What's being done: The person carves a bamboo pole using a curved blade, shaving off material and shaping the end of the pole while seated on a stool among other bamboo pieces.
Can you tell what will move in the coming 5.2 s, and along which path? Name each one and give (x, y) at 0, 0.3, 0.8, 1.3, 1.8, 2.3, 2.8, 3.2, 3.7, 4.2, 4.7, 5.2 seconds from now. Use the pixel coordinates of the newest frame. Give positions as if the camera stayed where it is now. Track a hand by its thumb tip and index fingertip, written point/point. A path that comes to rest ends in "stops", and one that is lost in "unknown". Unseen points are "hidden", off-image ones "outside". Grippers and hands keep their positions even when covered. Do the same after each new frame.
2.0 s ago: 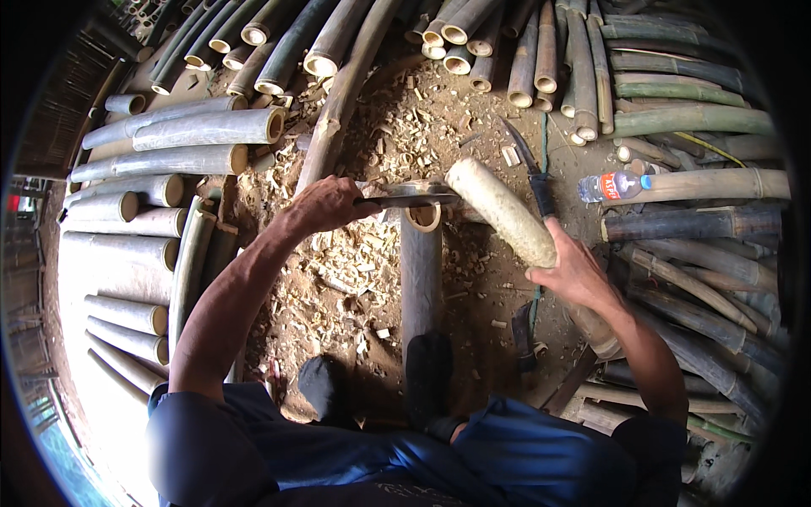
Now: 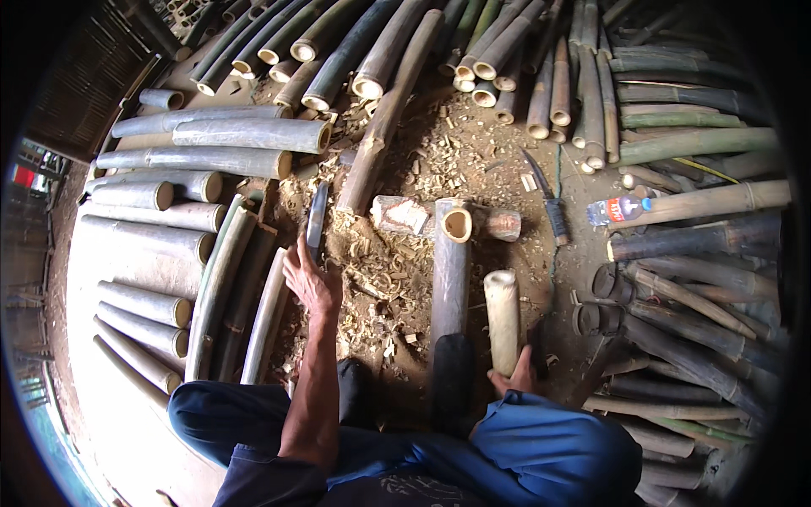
pale wooden club mallet: (504, 330) (491, 353) stops
curved carving knife with black-wrapped wooden handle: (539, 349) (539, 349) (539, 349) (539, 349) (539, 354) (538, 345) (492, 264) (510, 233) (490, 183) (495, 272) (505, 250) (439, 284)
left hand: (326, 262)/(302, 234) (385, 225)/(399, 186) (406, 221)/(403, 188) (445, 219)/(421, 203) (351, 209)/(352, 210) (426, 219)/(427, 209) (511, 309)/(555, 267) (522, 262)/(553, 223) (510, 209)/(464, 159) (501, 292)/(534, 244) (527, 275)/(528, 224) (430, 341)/(417, 297)
right hand: (492, 373)/(524, 345) (536, 404)/(563, 389) (545, 422)/(570, 411) (534, 424)/(555, 413) (529, 365)/(547, 352) (539, 340)/(539, 332) (494, 288)/(490, 274) (508, 246)/(505, 234) (491, 206)/(490, 204) (490, 282)/(488, 267) (487, 258)/(481, 247) (467, 262)/(448, 278)

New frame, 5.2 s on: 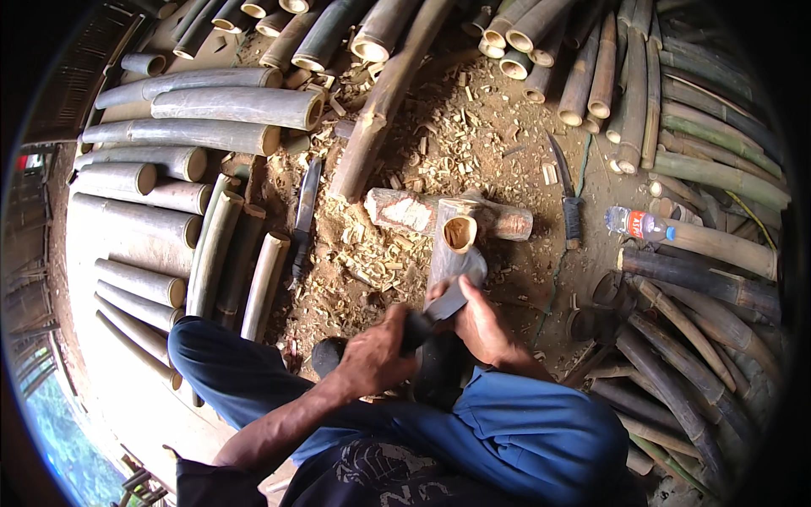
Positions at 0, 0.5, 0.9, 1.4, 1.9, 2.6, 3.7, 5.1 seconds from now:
curved carving knife with black-wrapped wooden handle: (427, 317) (416, 292) (427, 287) (465, 304) (409, 278) (412, 288) (422, 257) (449, 292)
left hand: (415, 354)/(407, 305) (392, 318)/(393, 295) (408, 314)/(400, 294) (465, 341)/(439, 318) (380, 316)/(382, 287) (419, 328)/(398, 316) (399, 270)/(389, 262) (429, 338)/(425, 309)
right hand: (465, 275)/(442, 288) (454, 262)/(433, 272) (456, 260)/(437, 270) (466, 258)/(459, 277) (446, 258)/(429, 263) (430, 250)/(423, 260) (449, 241)/(438, 240) (451, 272)/(436, 273)

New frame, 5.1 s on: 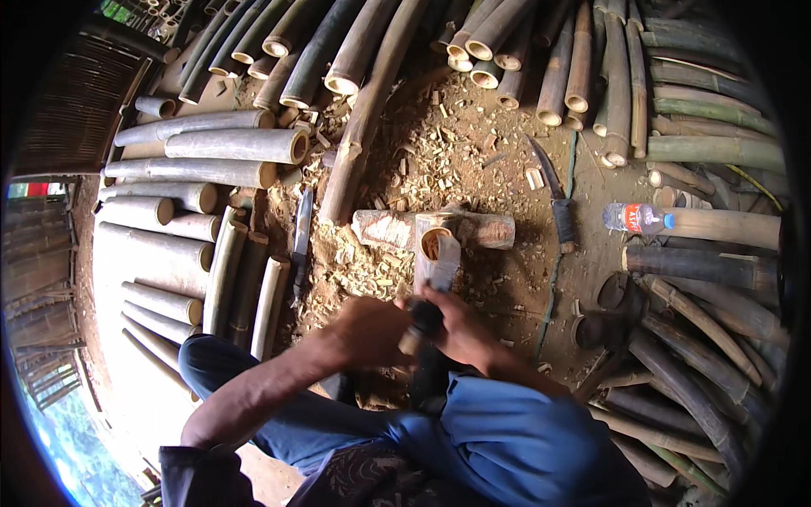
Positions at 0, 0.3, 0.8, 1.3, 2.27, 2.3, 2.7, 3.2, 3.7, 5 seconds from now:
curved carving knife with black-wrapped wooden handle: (428, 304) (487, 270) (471, 198) (485, 238) (492, 280) (492, 287) (493, 279) (488, 297) (420, 324) (401, 301)
left hand: (409, 348)/(404, 320) (507, 301)/(539, 271) (482, 219)/(443, 168) (500, 257)/(523, 199) (505, 298)/(524, 220) (501, 305)/(526, 236) (510, 298)/(519, 236) (488, 313)/(511, 266) (405, 372)/(398, 318) (403, 336)/(387, 320)
right hand: (431, 285)/(418, 287) (489, 277)/(492, 268) (476, 213)/(478, 212) (495, 232)/(505, 220) (493, 293)/(482, 272) (491, 298)/(481, 281) (491, 286)/(481, 265) (474, 278)/(477, 257) (441, 297)/(421, 306) (414, 269)/(409, 284)

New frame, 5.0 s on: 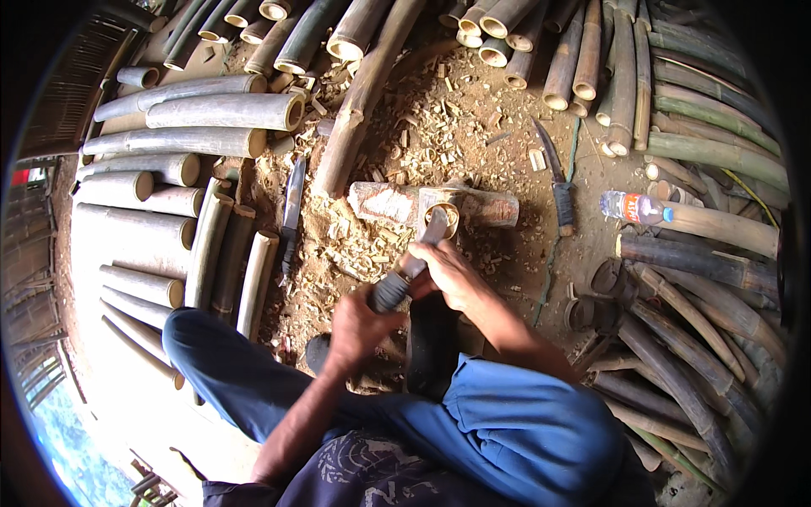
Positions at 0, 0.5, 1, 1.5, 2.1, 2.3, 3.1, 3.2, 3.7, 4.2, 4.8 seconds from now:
curved carving knife with black-wrapped wooden handle: (400, 279) (415, 237) (484, 250) (503, 191) (497, 249) (489, 279) (517, 290) (507, 286) (494, 343) stops
long brown bamboo pole: (362, 89) (362, 89) (362, 89) (362, 89) (362, 89) (362, 89) (388, 57) (370, 74) (482, 52) (672, 169) (671, 249)
left hand: (401, 316)/(382, 299) (398, 255)/(386, 241) (499, 283)/(537, 250) (506, 208)/(500, 145) (512, 270)/(521, 184) (498, 299)/(529, 214) (368, 131)/(346, 108) (367, 131)/(356, 116) (512, 138)/(489, 96) (633, 319)/(676, 185) (611, 385)/(686, 289)
right hand: (412, 246)/(406, 262) (430, 221)/(406, 226) (488, 253)/(489, 242) (490, 194)/(491, 191) (497, 264)/(489, 229) (470, 286)/(483, 232) (504, 299)/(522, 279) (499, 299)/(517, 279) (430, 264)/(455, 191) (452, 241)/(457, 204) (463, 247)/(464, 208)

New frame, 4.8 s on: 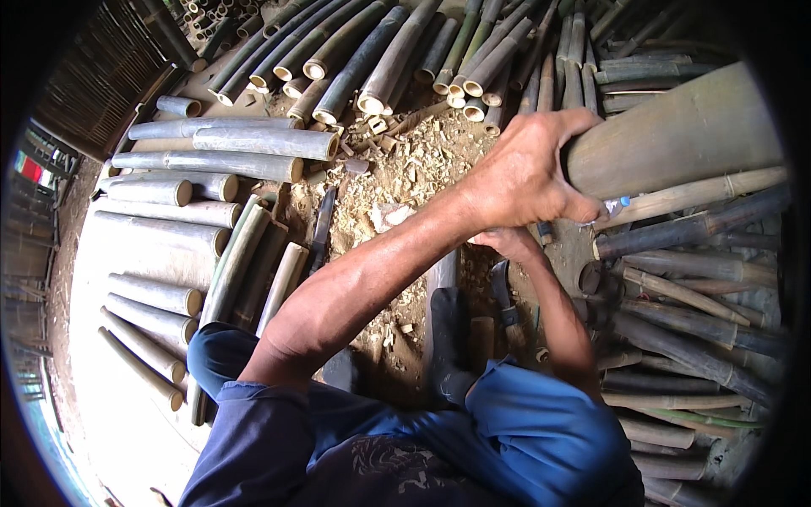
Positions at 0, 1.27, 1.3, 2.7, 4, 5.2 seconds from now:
curved carving knife with black-wrapped wooden handle: (507, 309) (490, 258) (489, 259) (488, 259) (439, 269) (452, 221)
long brown bamboo pole: (602, 162) (370, 184) stops
left hand: (590, 213)/(598, 144) (507, 276)/(542, 234) (506, 282)/(543, 240) (496, 283)/(522, 210) (422, 296)/(406, 281) (445, 224)/(443, 222)
right hand: (469, 244)/(467, 218) (490, 275)/(486, 260) (487, 277)/(484, 261) (489, 283)/(482, 257) (449, 252)/(436, 259) (461, 219)/(441, 215)

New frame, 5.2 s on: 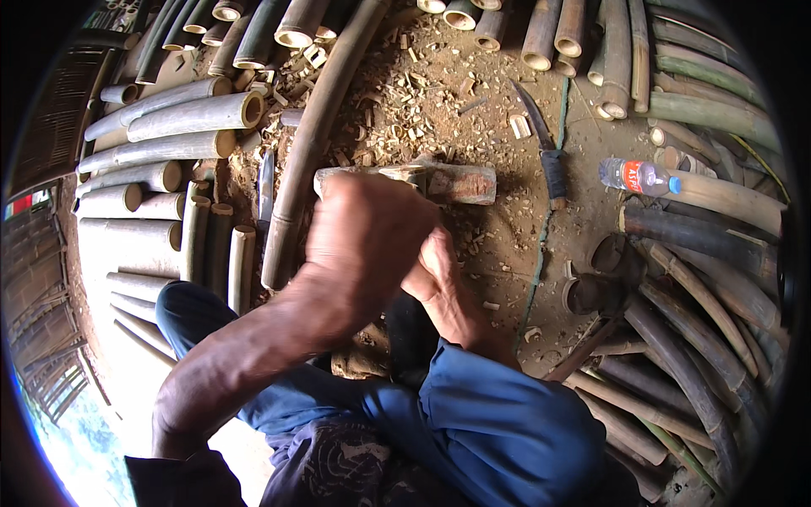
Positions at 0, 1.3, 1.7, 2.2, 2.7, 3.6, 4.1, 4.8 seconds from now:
curved carving knife with black-wrapped wooden handle: (387, 228) (471, 221) (456, 252) (415, 271) (515, 274) (491, 351) (452, 444) (452, 444)
long brown bamboo pole: (310, 131) (310, 131) (310, 131) (310, 131) (332, 136) (355, 43) (526, 7) (638, 193)
left hand: (380, 228)/(377, 225) (498, 232)/(492, 142) (482, 275)/(503, 187) (419, 276)/(480, 233) (312, 214)/(315, 213) (343, 270)/(347, 194) (516, 364)/(597, 100) (475, 377)/(607, 304)
right hand: (419, 198)/(389, 195) (494, 232)/(475, 204) (457, 258)/(456, 229) (423, 237)/(422, 240) (508, 271)/(527, 250) (390, 290)/(396, 237) (420, 223)/(419, 172) outside/(667, 399)

